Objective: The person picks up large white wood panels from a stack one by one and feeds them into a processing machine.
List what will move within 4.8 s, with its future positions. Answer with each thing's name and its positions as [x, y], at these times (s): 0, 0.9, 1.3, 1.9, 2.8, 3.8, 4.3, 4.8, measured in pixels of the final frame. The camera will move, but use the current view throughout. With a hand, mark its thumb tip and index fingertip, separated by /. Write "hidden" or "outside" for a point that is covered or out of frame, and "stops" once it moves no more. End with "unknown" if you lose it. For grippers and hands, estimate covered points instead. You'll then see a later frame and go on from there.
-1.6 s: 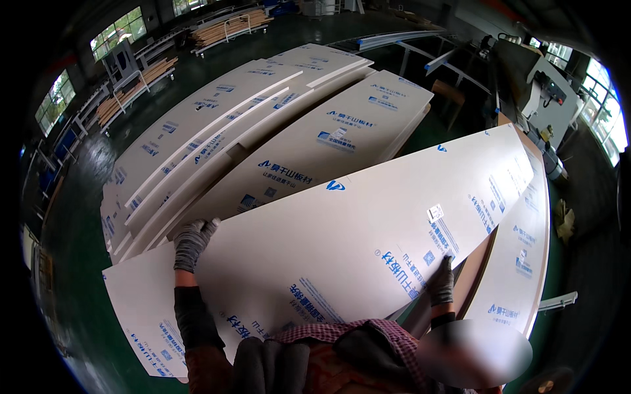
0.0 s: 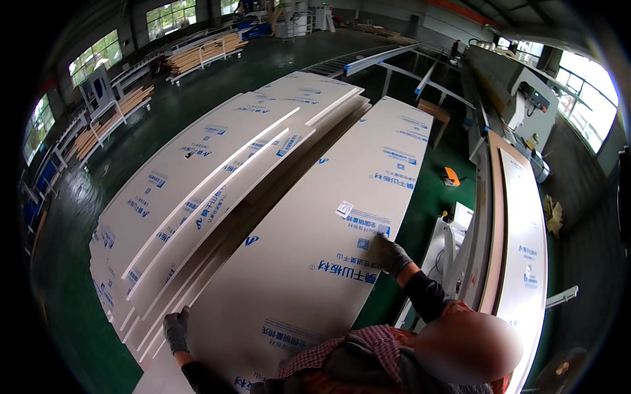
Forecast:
long white wood panel with blue print: [315, 246] [260, 315] [309, 250] [289, 201] stops
left hand: [186, 310]/[182, 321] outside [174, 383]/[166, 388] [229, 290]/[212, 287] [392, 209]/[380, 185] [411, 161]/[405, 144] stops
right hand: [376, 236]/[369, 239] [330, 261]/[325, 244] [330, 262]/[328, 245] [339, 276]/[329, 263] [443, 206]/[441, 205] [500, 185]/[510, 188] stops

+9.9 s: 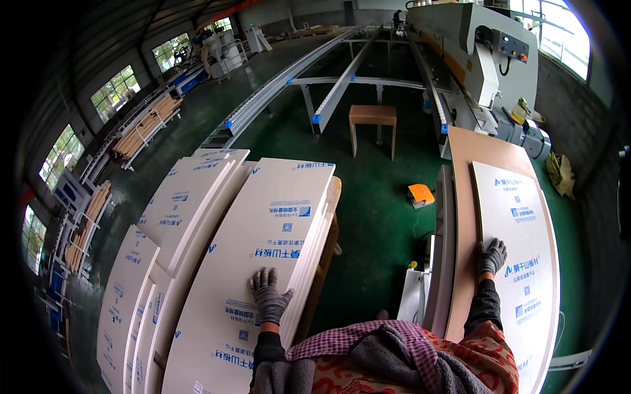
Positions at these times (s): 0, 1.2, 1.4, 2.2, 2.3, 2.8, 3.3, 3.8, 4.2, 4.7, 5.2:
left hand: [290, 290]/[272, 269] [287, 285]/[272, 271] [283, 283]/[270, 271] [277, 283]/[270, 272] stops

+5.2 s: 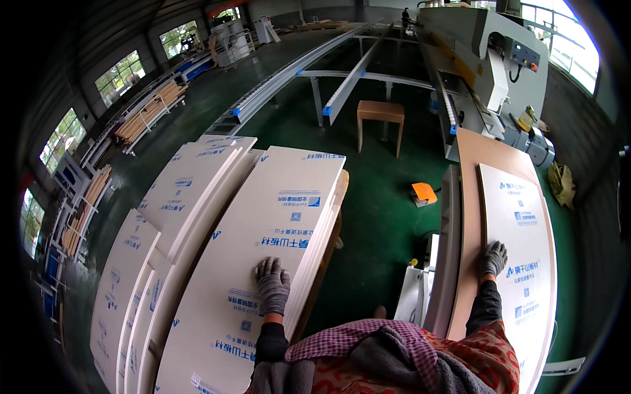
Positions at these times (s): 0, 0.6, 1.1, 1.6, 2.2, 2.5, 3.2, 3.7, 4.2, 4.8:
long white wood panel with blue print: hidden hidden hidden [465, 77] [465, 77] [465, 77] [465, 77] [465, 77] [491, 142] [498, 162]
left hand: [285, 272]/[276, 260] [286, 272]/[278, 260] [288, 272]/[277, 261] [344, 233]/[336, 221] [412, 206]/[410, 202] [422, 191]/[421, 194] [435, 178]/[439, 182] [453, 163]/[450, 171] [467, 173]/[470, 181] [473, 221]/[473, 230]
right hand: [490, 246]/[500, 243] [477, 253]/[495, 246] [483, 241]/[499, 236] [489, 217]/[502, 213] [500, 202]/[505, 201] [501, 200]/[507, 198] [510, 197]/[516, 199] [532, 199]/[532, 200] [525, 194]/[527, 197] [530, 230]/[530, 237]

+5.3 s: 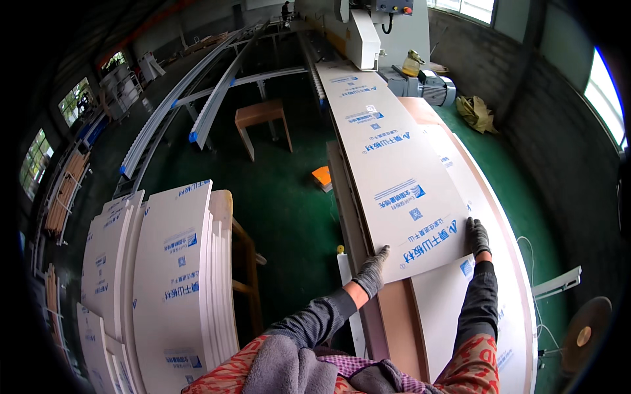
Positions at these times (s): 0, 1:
long white wood panel with blue print: [389, 158] outside
left hand: [388, 244]/[391, 248] outside
right hand: [470, 219]/[474, 221] outside

